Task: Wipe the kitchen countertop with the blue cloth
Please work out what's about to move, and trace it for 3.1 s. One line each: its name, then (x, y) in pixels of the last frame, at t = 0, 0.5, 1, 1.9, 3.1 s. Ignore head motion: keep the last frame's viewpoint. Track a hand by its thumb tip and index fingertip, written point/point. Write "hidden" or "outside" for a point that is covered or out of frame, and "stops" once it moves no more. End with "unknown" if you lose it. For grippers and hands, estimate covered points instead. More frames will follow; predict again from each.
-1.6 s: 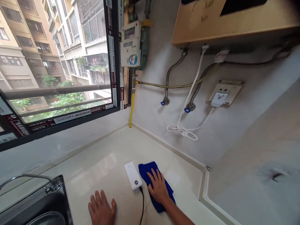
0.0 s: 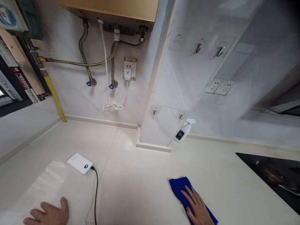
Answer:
blue cloth: (191, 201) (169, 193) (124, 195) (121, 150) (130, 170)
right hand: (186, 205)/(181, 190) (169, 207)/(162, 190) (128, 210)/(113, 197) (116, 151)/(115, 143) (125, 174)/(124, 163)

